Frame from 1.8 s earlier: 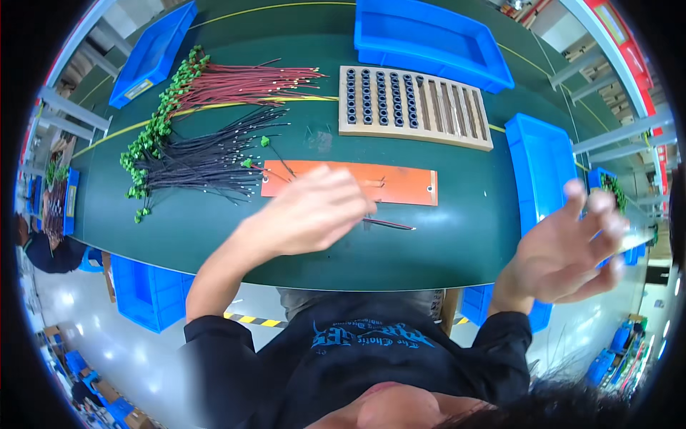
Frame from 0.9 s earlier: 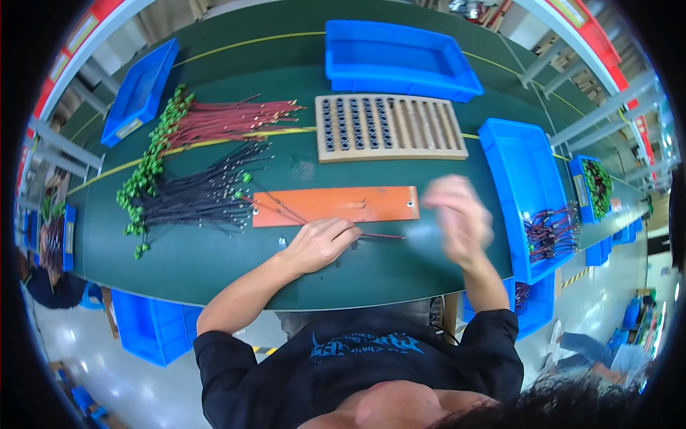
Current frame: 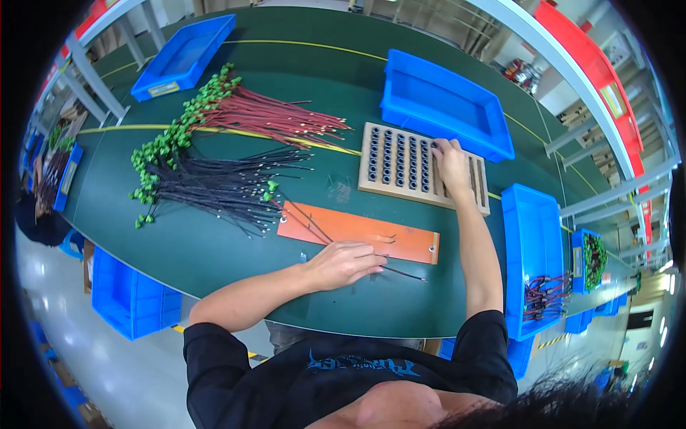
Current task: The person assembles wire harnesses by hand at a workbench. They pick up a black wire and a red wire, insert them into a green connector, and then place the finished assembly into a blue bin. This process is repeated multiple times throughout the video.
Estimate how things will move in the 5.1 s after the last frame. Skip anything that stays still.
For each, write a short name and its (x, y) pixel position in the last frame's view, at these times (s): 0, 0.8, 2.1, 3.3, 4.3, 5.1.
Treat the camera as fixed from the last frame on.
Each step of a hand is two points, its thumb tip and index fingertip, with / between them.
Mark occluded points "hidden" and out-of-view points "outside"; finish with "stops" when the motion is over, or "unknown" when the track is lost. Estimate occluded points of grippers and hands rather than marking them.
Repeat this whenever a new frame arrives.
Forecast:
red and black wire pair with green connectors: (343, 252) (349, 246) (385, 245) (386, 247) (379, 248) (380, 248)
dark cylindrical ferrite core: (434, 145) (423, 238) (432, 243) (366, 246) (348, 240) (346, 239)
left hand: (376, 271)/(381, 262) (367, 254)/(369, 248) (366, 251)/(371, 241) (311, 232)/(320, 220) (298, 217)/(302, 205) (298, 227)/(299, 218)
right hand: (436, 150)/(438, 141) (430, 241)/(428, 228) (451, 235)/(429, 225) (381, 241)/(362, 236) (360, 238)/(344, 235) (355, 241)/(345, 234)

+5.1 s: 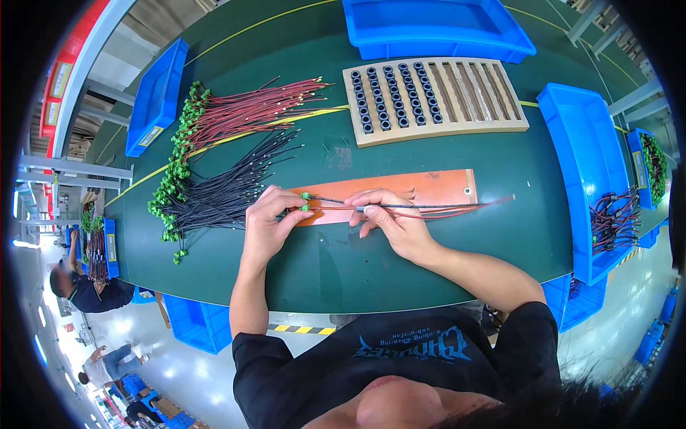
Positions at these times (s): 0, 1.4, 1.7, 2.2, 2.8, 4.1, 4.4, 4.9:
red and black wire pair with green connectors: (402, 207) (356, 196) (349, 207) (378, 182) (379, 182) (387, 194) (395, 200) (382, 196)
dark cylindrical ferrite core: (361, 208) (360, 209) (365, 208) (402, 183) (404, 183) (405, 183) (399, 194) (390, 193)
left hand: (307, 212)/(303, 203) (291, 179)/(295, 150) (334, 180)/(340, 169) (361, 179)/(361, 175) (359, 177)/(358, 172) (380, 207)/(375, 207) (389, 207)/(385, 206) (385, 203)/(377, 204)
right hand: (368, 210)/(354, 205) (353, 203)/(356, 207) (356, 219)/(354, 204) (400, 189)/(400, 175) (408, 181)/(400, 174) (408, 183)/(411, 172) (403, 196)/(409, 181) (407, 193)/(406, 178)

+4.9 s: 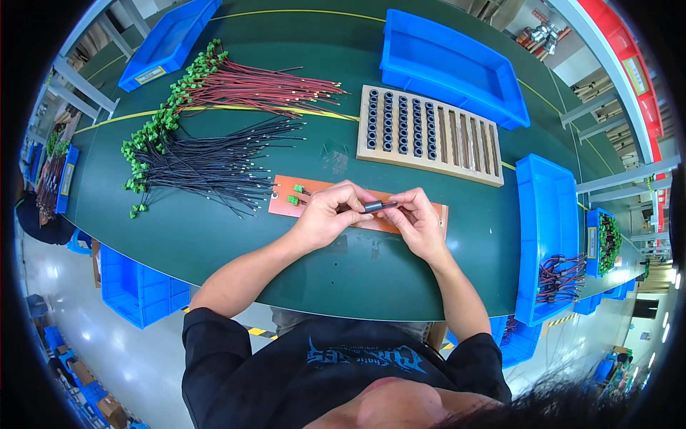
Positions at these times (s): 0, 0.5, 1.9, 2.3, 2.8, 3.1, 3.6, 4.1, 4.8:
red and black wire pair with green connectors: (364, 208) (367, 212) (371, 221) (367, 209) (369, 216) (368, 210) (364, 210) (369, 214) (369, 220)
dark cylindrical ferrite core: (373, 207) (372, 211) (370, 215) (359, 213) (358, 218) (367, 213) (369, 211) (368, 214) (377, 218)
left hand: (366, 215)/(358, 214) (364, 221)/(357, 219) (358, 225)/(370, 227) (363, 218)/(369, 211) (363, 225)/(376, 215) (361, 221)/(370, 214) (360, 217)/(365, 209) (388, 222)/(390, 219) (382, 217)/(384, 220)
right hand: (388, 211)/(390, 198) (386, 207)/(397, 202) (391, 207)/(390, 206) (388, 219)/(386, 202) (387, 217)/(380, 203) (391, 216)/(385, 209) (420, 194)/(414, 192) (405, 216)/(406, 196) (399, 215)/(390, 211)

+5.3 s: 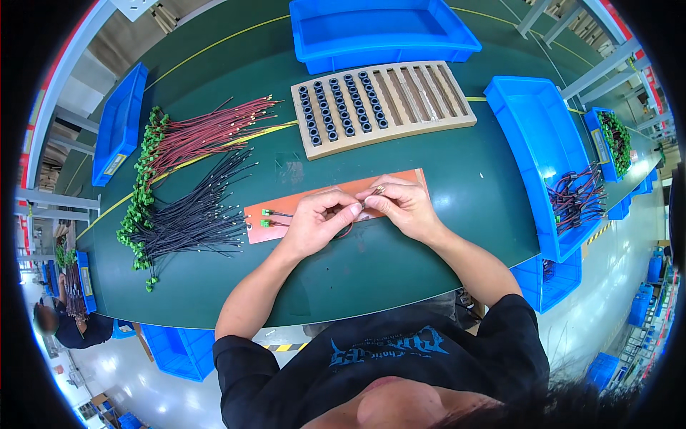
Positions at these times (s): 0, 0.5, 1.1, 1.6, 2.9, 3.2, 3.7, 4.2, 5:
red and black wire pair with green connectors: (341, 217) (340, 211) (332, 212) (342, 205) (346, 204) (354, 201) (360, 200) (352, 196) (350, 198)
dark cylindrical ferrite core: (349, 211) (345, 210) (340, 214) (348, 206) (352, 202) (354, 201) (346, 197) (337, 192) (342, 200)
left hand: (355, 209)/(359, 210) (336, 226)/(340, 209) (321, 213)/(324, 195) (344, 219)/(341, 213) (355, 211)/(348, 192) (381, 188)/(382, 179) (390, 198)/(386, 193) (353, 202)/(355, 193) (350, 216)/(354, 195)
right hand: (367, 200)/(361, 196) (363, 192)/(364, 195) (363, 195)/(373, 195) (372, 192)/(384, 193) (394, 188)/(404, 190) (397, 186)/(409, 189) (398, 193)/(412, 193) (403, 187)/(416, 190) (400, 189)/(412, 187)

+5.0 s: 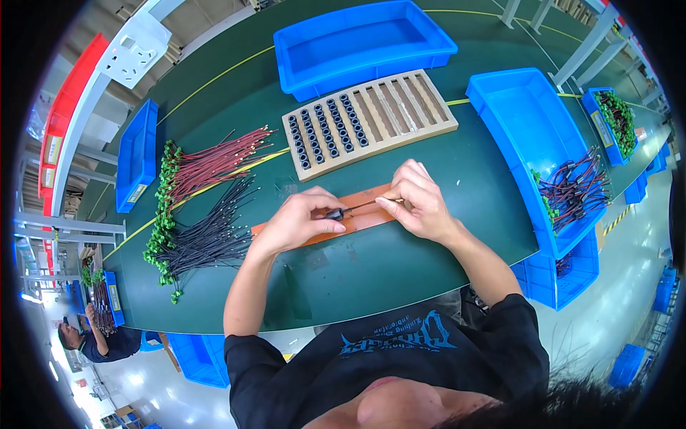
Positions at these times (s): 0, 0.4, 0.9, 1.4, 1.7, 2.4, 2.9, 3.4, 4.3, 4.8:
red and black wire pair with green connectors: (338, 213) (333, 238) (358, 237) (362, 240) (360, 238) (371, 241) (578, 191) (573, 189) hidden hidden
dark cylindrical ferrite core: (333, 216) (327, 241) (362, 234) (365, 236) (362, 234) (373, 238) (577, 192) (573, 190) hidden hidden
left hand: (342, 229)/(345, 210) (336, 248)/(336, 235) (362, 236)/(370, 235) (350, 231)/(375, 228) (361, 236)/(374, 234) (372, 248)/(382, 246) (373, 248)/(385, 248) (373, 252)/(380, 255) (388, 261)/(388, 260) (237, 271)/(239, 259)
right hand: (380, 202)/(392, 200) (378, 205)/(388, 208) (367, 205)/(366, 211) (368, 212)/(364, 218) (368, 220)/(366, 231) (371, 219)/(368, 228) (606, 166)/(600, 169) (599, 174)/(600, 182) (368, 140)/(366, 131) (370, 140)/(369, 131)

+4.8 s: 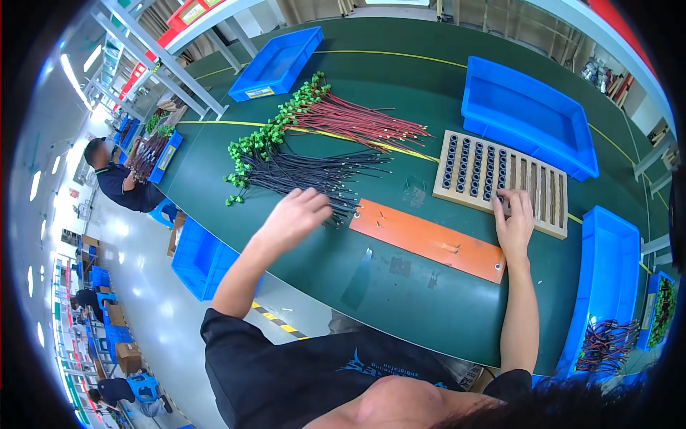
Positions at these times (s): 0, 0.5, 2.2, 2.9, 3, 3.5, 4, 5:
red and black wire pair with green connectors: hidden hidden (246, 86) (394, 259) (391, 261) (382, 257) (380, 257) (410, 259)
dark cylindrical ferrite core: (499, 198) (499, 198) (500, 200) (517, 191) (513, 205) (462, 261) (482, 248) (481, 256)
left hand: (318, 223)/(329, 215) (307, 123)/(307, 118) (246, 83)/(255, 68) (443, 265)/(443, 261) (441, 264)/(442, 260) (450, 269)/(451, 264) (447, 250)/(449, 248) (441, 269)/(456, 232)
right hand: (500, 200)/(504, 193) (500, 200)/(503, 194) (498, 200)/(509, 199) (517, 196)/(519, 188) (518, 211)/(521, 198) (469, 263)/(457, 252) (494, 249)/(486, 239) (495, 254)/(485, 233)

